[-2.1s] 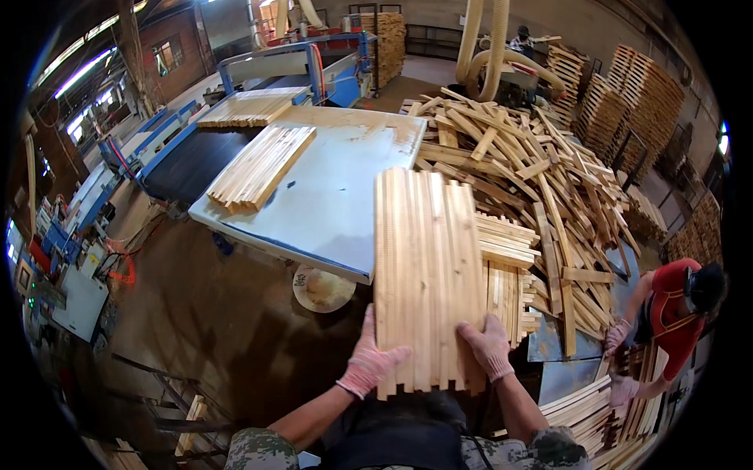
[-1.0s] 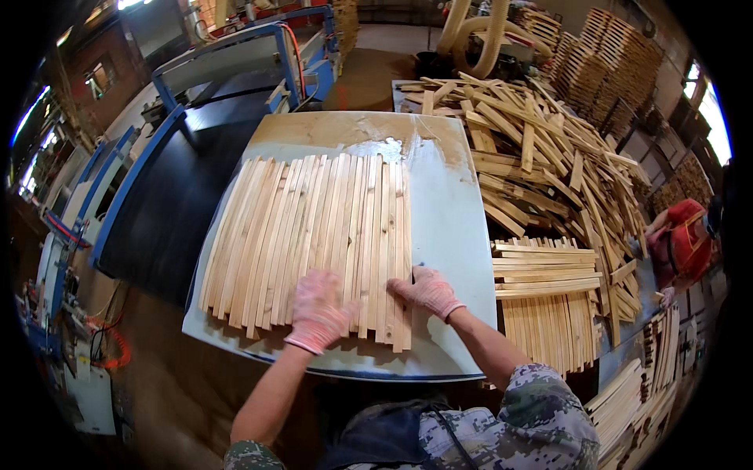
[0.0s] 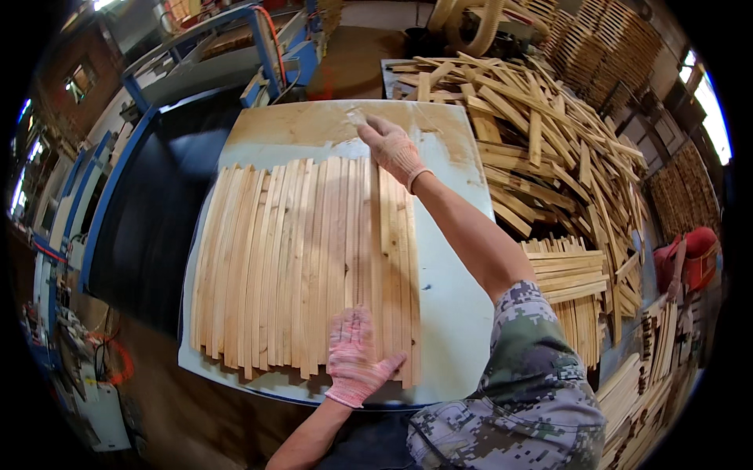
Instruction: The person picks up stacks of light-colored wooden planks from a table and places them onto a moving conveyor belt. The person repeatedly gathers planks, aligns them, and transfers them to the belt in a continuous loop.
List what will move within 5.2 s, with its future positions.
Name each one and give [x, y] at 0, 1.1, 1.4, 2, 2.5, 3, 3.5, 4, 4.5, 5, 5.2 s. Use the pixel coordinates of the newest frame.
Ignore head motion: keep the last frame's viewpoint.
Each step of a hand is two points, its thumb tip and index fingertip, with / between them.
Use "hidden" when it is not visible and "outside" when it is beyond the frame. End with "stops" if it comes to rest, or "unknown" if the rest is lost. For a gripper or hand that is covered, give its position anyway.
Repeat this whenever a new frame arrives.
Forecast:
bundle of light wooden planks: [365, 264] [357, 274] [323, 266] [176, 247] [165, 244] [165, 244] [170, 245] [179, 240] [138, 251] hidden hidden
bundle of light wooden planks: [256, 266] [249, 268] [228, 257] [131, 246] [122, 244] [121, 243] [126, 241] [132, 231] [116, 216] hidden hidden
single wooden plank: [376, 241] [427, 277] [382, 267] [188, 245] [177, 244] [166, 245] [174, 244] [166, 243] [156, 320] outside outside
left hand: [401, 351]/[366, 309] [207, 272]/[182, 252] [200, 272]/[183, 256] [128, 258]/[118, 247] [130, 260]/[119, 248] [126, 259]/[117, 245] [133, 263]/[123, 248] [133, 257]/[126, 247] [129, 263]/[139, 252] [256, 428]/[270, 426] [280, 449]/[290, 444]
right hand: [361, 129]/[368, 119] [416, 289]/[426, 262] [369, 281]/[389, 252] [191, 260]/[214, 236] [178, 258]/[205, 235] [172, 258]/[193, 238] [179, 260]/[200, 238] [175, 254]/[196, 237] [170, 309]/[198, 298] outside outside

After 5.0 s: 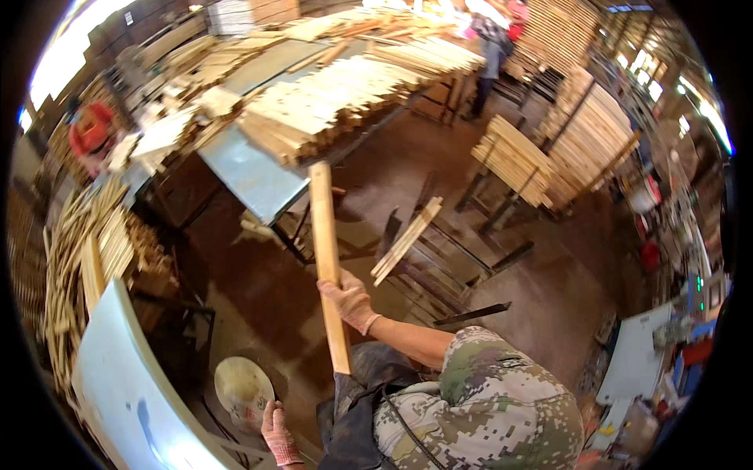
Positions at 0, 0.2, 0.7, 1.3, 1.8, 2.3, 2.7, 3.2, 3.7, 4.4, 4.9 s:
single wooden plank: [328, 268] [416, 242] [446, 272] [433, 239] [413, 229] [409, 229] [409, 229] [409, 229] hidden hidden hidden
bundle of light wooden planks: [288, 120] [288, 120] [288, 120] [288, 120] [288, 120] [288, 120] [288, 120] [295, 110] [290, 105] [213, 135] [131, 325]
left hand: [278, 410]/[273, 401] [284, 376]/[283, 370] [264, 322]/[266, 324] [245, 330]/[246, 339] [257, 310]/[261, 318] [254, 265]/[254, 271] [263, 206]/[268, 212] [296, 133]/[276, 142] [303, 118]/[285, 133] [237, 150]/[213, 171] [169, 331]/[166, 365]
right hand: [324, 282]/[325, 274] [403, 254]/[405, 255] [444, 282]/[448, 285] [426, 257]/[432, 263] [417, 259]/[425, 265] [391, 330]/[392, 330] [353, 207]/[355, 208] [327, 97]/[336, 91] [314, 95]/[325, 102] [241, 121]/[259, 123] [132, 287]/[143, 274]

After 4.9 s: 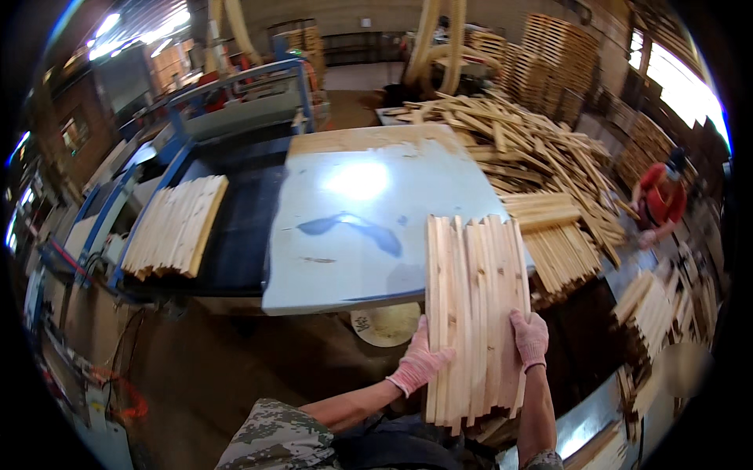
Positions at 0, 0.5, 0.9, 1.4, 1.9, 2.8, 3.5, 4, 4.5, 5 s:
bundle of light wooden planks: [475, 317] [332, 245] [270, 204] [224, 187] [173, 182] stops
left hand: [453, 350]/[428, 315] [326, 261]/[304, 253] [265, 246]/[240, 239] [229, 234]/[208, 229] [154, 260]/[138, 255] [118, 263]/[103, 259] [297, 343]/[308, 343] [427, 379]/[430, 374] [495, 371]/[492, 367] [577, 333]/[574, 331]
right hand: [515, 312]/[522, 327] [377, 256]/[385, 257] [300, 239]/[308, 234] [258, 227]/[273, 223] [287, 237]/[294, 219] [276, 253]/[289, 232] [310, 321]/[323, 301] [455, 435]/[451, 439] [457, 446]/[449, 449] [543, 413]/[536, 416]

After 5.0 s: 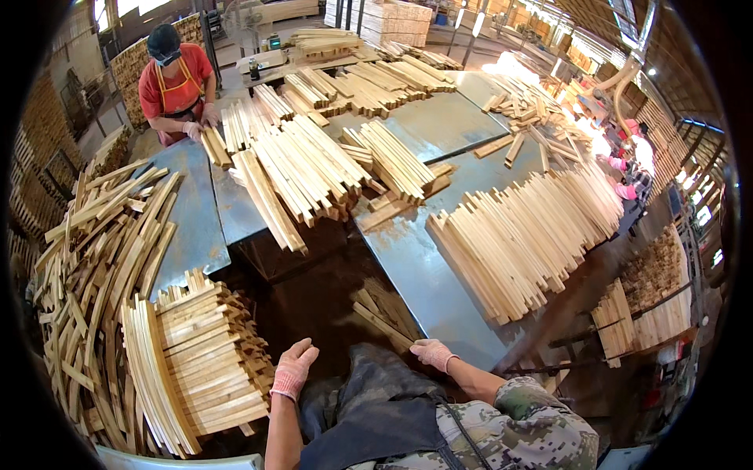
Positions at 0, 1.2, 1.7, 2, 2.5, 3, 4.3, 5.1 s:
bundle of light wooden planks: [302, 167] [302, 159] [303, 160] [300, 155] [280, 154] [208, 284] hidden hidden
left hand: [317, 350]/[309, 339] [276, 212]/[264, 217] [271, 205]/[257, 215] [284, 205]/[260, 206] [283, 195]/[256, 195] [255, 323]/[212, 353] unknown
right hand: [413, 347]/[414, 350] [331, 153]/[340, 154] [325, 155]/[338, 162] [323, 146]/[338, 157] [314, 153]/[328, 162] [233, 225]/[250, 218] outside outside

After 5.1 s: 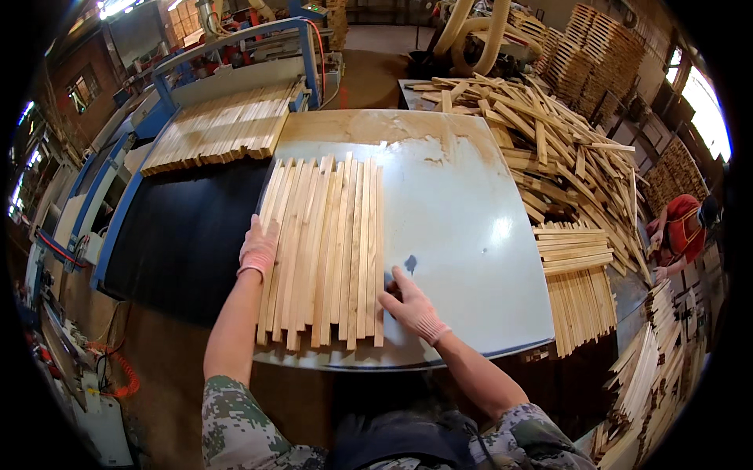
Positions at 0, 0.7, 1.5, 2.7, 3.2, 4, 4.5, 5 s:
bundle of light wooden planks: [321, 250] [349, 241] hidden hidden hidden hidden hidden hidden
wide bundle of light wooden planks: [640, 380] [640, 380] [640, 380] [639, 371] [635, 368] [632, 369] [627, 364] [623, 365]
left hand: [279, 234]/[265, 225] [378, 274]/[380, 254] [579, 384]/[572, 382] [619, 388]/[619, 366] [621, 360]/[620, 342] [621, 349]/[614, 340] [614, 344]/[605, 348] [616, 338]/[600, 349]
right hand: [381, 298]/[396, 275] [488, 415]/[493, 397] [538, 442]/[529, 441] [637, 396]/[634, 404] [632, 394]/[625, 400] [628, 400]/[626, 403] [624, 399]/[619, 400] [621, 398]/[620, 398]

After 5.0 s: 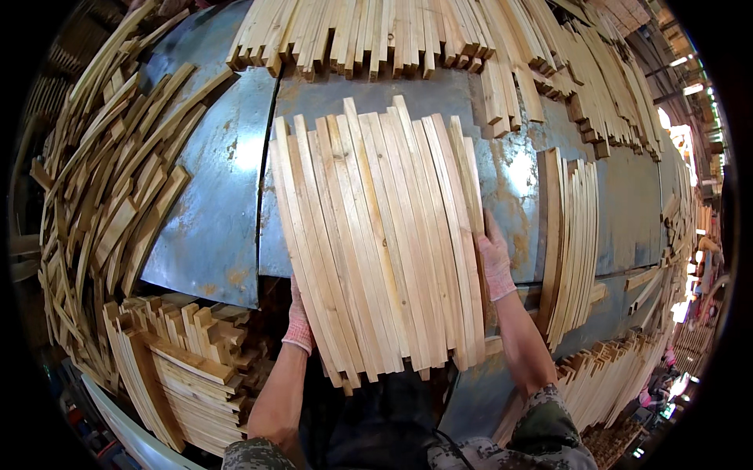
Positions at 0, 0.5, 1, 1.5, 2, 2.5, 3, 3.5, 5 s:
wide bundle of light wooden planks: [379, 241] [374, 280] [252, 362] outside outside outside outside stops
left hand: [290, 274]/[315, 270] [292, 304]/[330, 306] [232, 384]/[269, 361] outside/[243, 466] outside outside outside outside outside
right hand: [475, 231]/[477, 213] [474, 254]/[462, 252] [411, 240]/[386, 240] [206, 429]/[202, 418] outside/[200, 462] [162, 459]/[162, 445] [154, 456]/[151, 442] [151, 452]/[152, 435] [147, 457]/[152, 444]

